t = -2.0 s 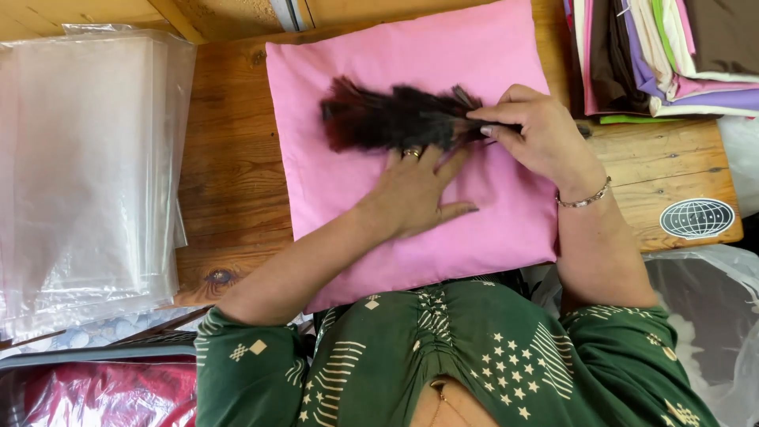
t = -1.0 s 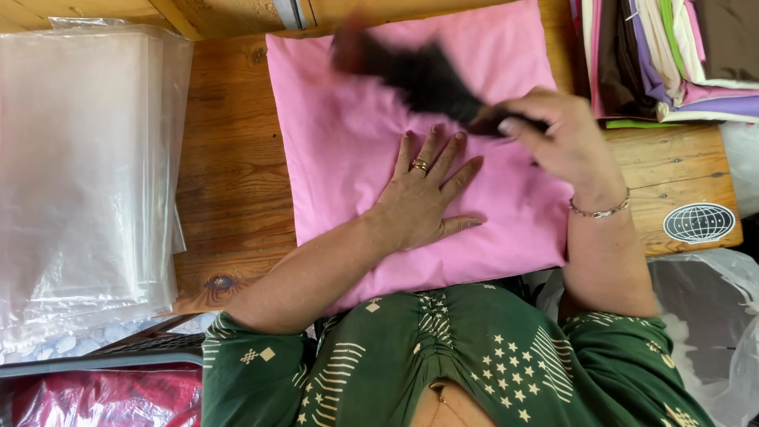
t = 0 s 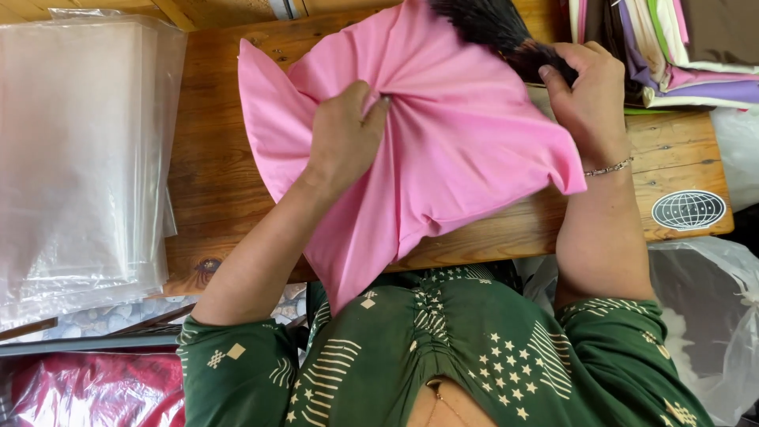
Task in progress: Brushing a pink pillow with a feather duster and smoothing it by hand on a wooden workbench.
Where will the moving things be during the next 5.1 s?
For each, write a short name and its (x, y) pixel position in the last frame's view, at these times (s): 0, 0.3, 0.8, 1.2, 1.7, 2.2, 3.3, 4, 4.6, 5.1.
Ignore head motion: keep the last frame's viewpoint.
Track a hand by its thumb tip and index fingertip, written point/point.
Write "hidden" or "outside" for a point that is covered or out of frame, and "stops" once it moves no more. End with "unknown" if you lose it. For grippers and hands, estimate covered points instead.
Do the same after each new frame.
pink pillow: (406, 136) (419, 105) (428, 119) (429, 136) (424, 148) (424, 148) (424, 148) (424, 148) (416, 147) (399, 154)
dark feather duster: (512, 43) (548, 39) (615, 31) (594, 31) (442, 114) (445, 65) (551, 34) (507, 52) (564, 83) (469, 106)
left hand: (385, 100)/(368, 120) (325, 60)/(333, 61) (457, 203)/(436, 124) (420, 185)/(419, 183) (475, 198)/(475, 144) (473, 200)/(476, 141) (474, 199)/(477, 139) (470, 198)/(474, 139) (455, 162)/(446, 116) (369, 134)/(366, 122)
right hand: (547, 70)/(542, 45) (582, 54)/(583, 57) (626, 34)/(619, 21) (602, 42)/(608, 15) (508, 120)/(494, 103) (494, 105)/(488, 89) (579, 64)/(573, 42) (546, 96)/(531, 73) (570, 133)/(579, 143) (513, 153)/(511, 123)

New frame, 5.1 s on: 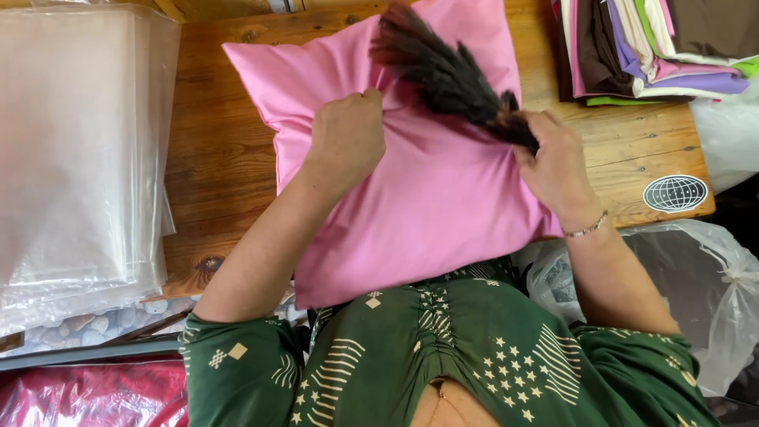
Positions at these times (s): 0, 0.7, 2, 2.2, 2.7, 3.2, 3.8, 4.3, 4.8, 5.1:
pink pillow: (401, 147) (388, 139) (388, 139) (387, 138) (403, 155) (402, 152) (419, 144) (420, 137) (419, 125) (419, 125)
dark feather duster: (472, 97) (494, 84) (549, 56) (554, 74) (554, 74) (554, 74) (554, 74) (556, 64) (548, 34) (435, 124)
left hand: (373, 126)/(370, 115) (421, 143)/(390, 93) (426, 153)/(390, 92) (404, 142)/(364, 78) (411, 144)/(405, 105) (401, 146)/(384, 92) (428, 138)/(407, 79) (428, 139)/(401, 81) (469, 133)/(444, 81) (476, 144)/(471, 105)
right hand: (515, 142)/(513, 113) (531, 127)/(528, 110) (554, 98)/(568, 65) (503, 139)/(540, 105) (504, 189)/(507, 156) (490, 108)/(513, 71) (506, 79)/(513, 45) (549, 104)/(575, 79) (563, 85)/(562, 48) (499, 124)/(469, 112)

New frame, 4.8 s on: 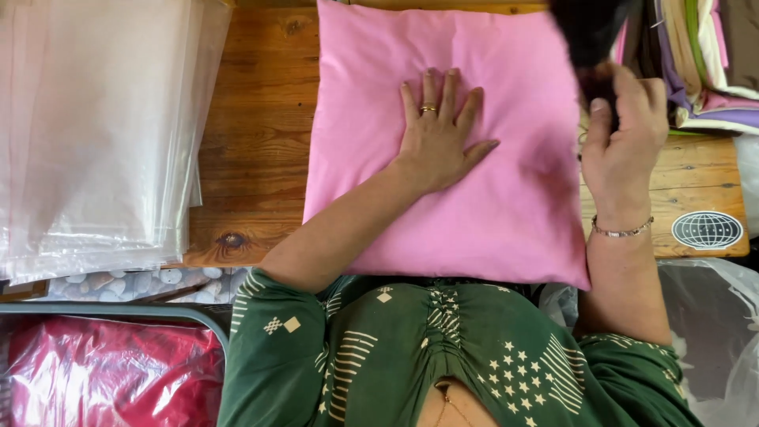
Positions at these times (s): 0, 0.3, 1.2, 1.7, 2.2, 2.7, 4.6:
dark feather duster: (593, 50) (465, 130) (538, 104) (487, 142) (532, 81) (578, 76) (544, 50)
left hand: (499, 142)/(479, 88) (504, 154)/(503, 115) (486, 144)/(467, 88) (521, 220)/(534, 167) (513, 222)/(529, 167) (515, 224)/(530, 170) (409, 113)/(389, 114)
right hand: (602, 104)/(605, 66) (530, 136)/(501, 122) (572, 142)/(574, 112) (552, 170)/(532, 150) (570, 121)/(553, 94) (603, 111)/(599, 85) (524, 66)/(545, 37)

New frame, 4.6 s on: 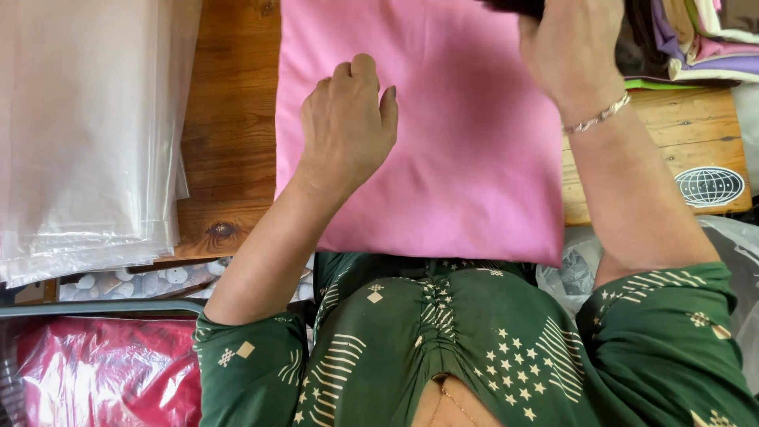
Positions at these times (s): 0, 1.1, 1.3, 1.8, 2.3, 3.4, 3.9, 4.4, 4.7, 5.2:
pink pillow: (420, 114) (420, 114) (417, 118) (437, 112) (429, 115) stops
dark feather duster: (522, 6) (560, 57) (556, 63) (563, 63) (491, 86) (440, 107) (544, 64) (432, 101) (526, 65) (493, 93)
left hand: (388, 85)/(368, 88) (422, 106)/(390, 64) (403, 94)/(351, 48) (388, 65)/(374, 56) (419, 91)/(398, 44) (419, 94)/(395, 56) (424, 97)/(401, 52) (424, 102)/(405, 55) stops
right hand: (503, 27)/outside (579, 88)/(574, 57) (541, 102)/(552, 83) (561, 102)/(586, 61) (537, 112)/(517, 91) (503, 136)/(476, 110) (547, 111)/(570, 82) (486, 147)/(462, 120) (565, 105)/(551, 83) (545, 131)/(529, 102)

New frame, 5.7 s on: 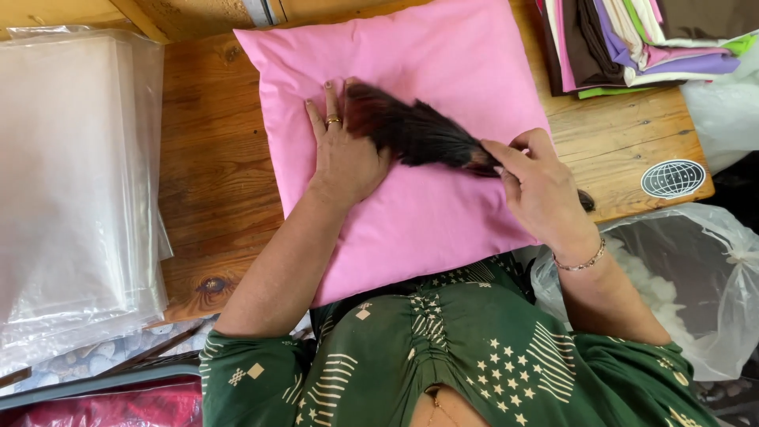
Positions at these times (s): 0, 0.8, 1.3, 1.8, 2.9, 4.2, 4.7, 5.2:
pink pillow: (409, 147) (409, 147) (409, 147) (413, 146) (449, 142) (460, 128) (452, 113) (451, 129)
dark feather duster: (451, 145) (521, 64) (508, 76) (553, 85) (403, 160) (543, 96) (435, 154) (524, 123)
left hand: (400, 131)/(374, 97) (399, 125)/(349, 66) (399, 128)/(354, 85) (373, 111)/(320, 75) (449, 191)/(447, 155) (354, 106)/(330, 80) (400, 146)/(379, 109) (389, 157)/(384, 144)
right hand: (515, 163)/(495, 135) (555, 117)/(533, 85) (543, 121)/(531, 90) (558, 124)/(562, 103) (451, 143)/(432, 142) (569, 137)/(583, 107) (491, 180)/(476, 151) (544, 174)/(551, 144)

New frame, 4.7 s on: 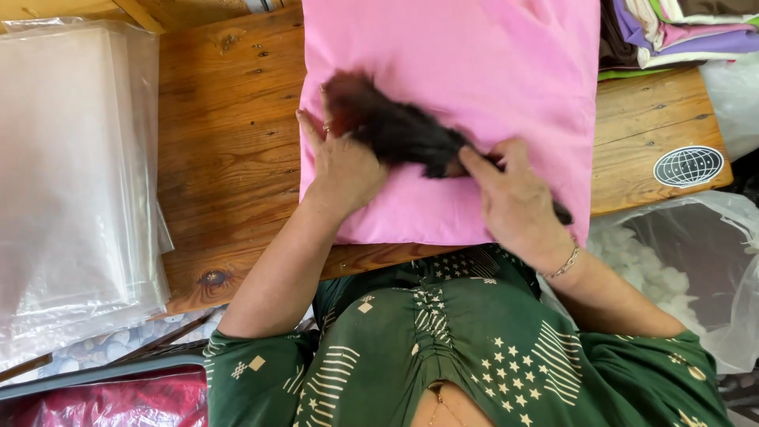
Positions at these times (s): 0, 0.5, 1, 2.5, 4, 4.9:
pink pillow: (448, 104) (444, 123) (414, 153) stops
dark feather duster: (432, 147) (524, 114) (447, 151) (558, 76) (583, 129) (583, 129)
left hand: (396, 140)/(374, 101) (384, 151)/(380, 138) (399, 144)/(375, 117) (412, 150)/(355, 93) (441, 190)/(426, 131) (366, 145)/(326, 104)
right hand: (489, 174)/(474, 144) (545, 167)/(552, 135) (514, 172)/(492, 147) (594, 111)/(582, 76) (463, 187)/(475, 128) (471, 156)/(470, 106)

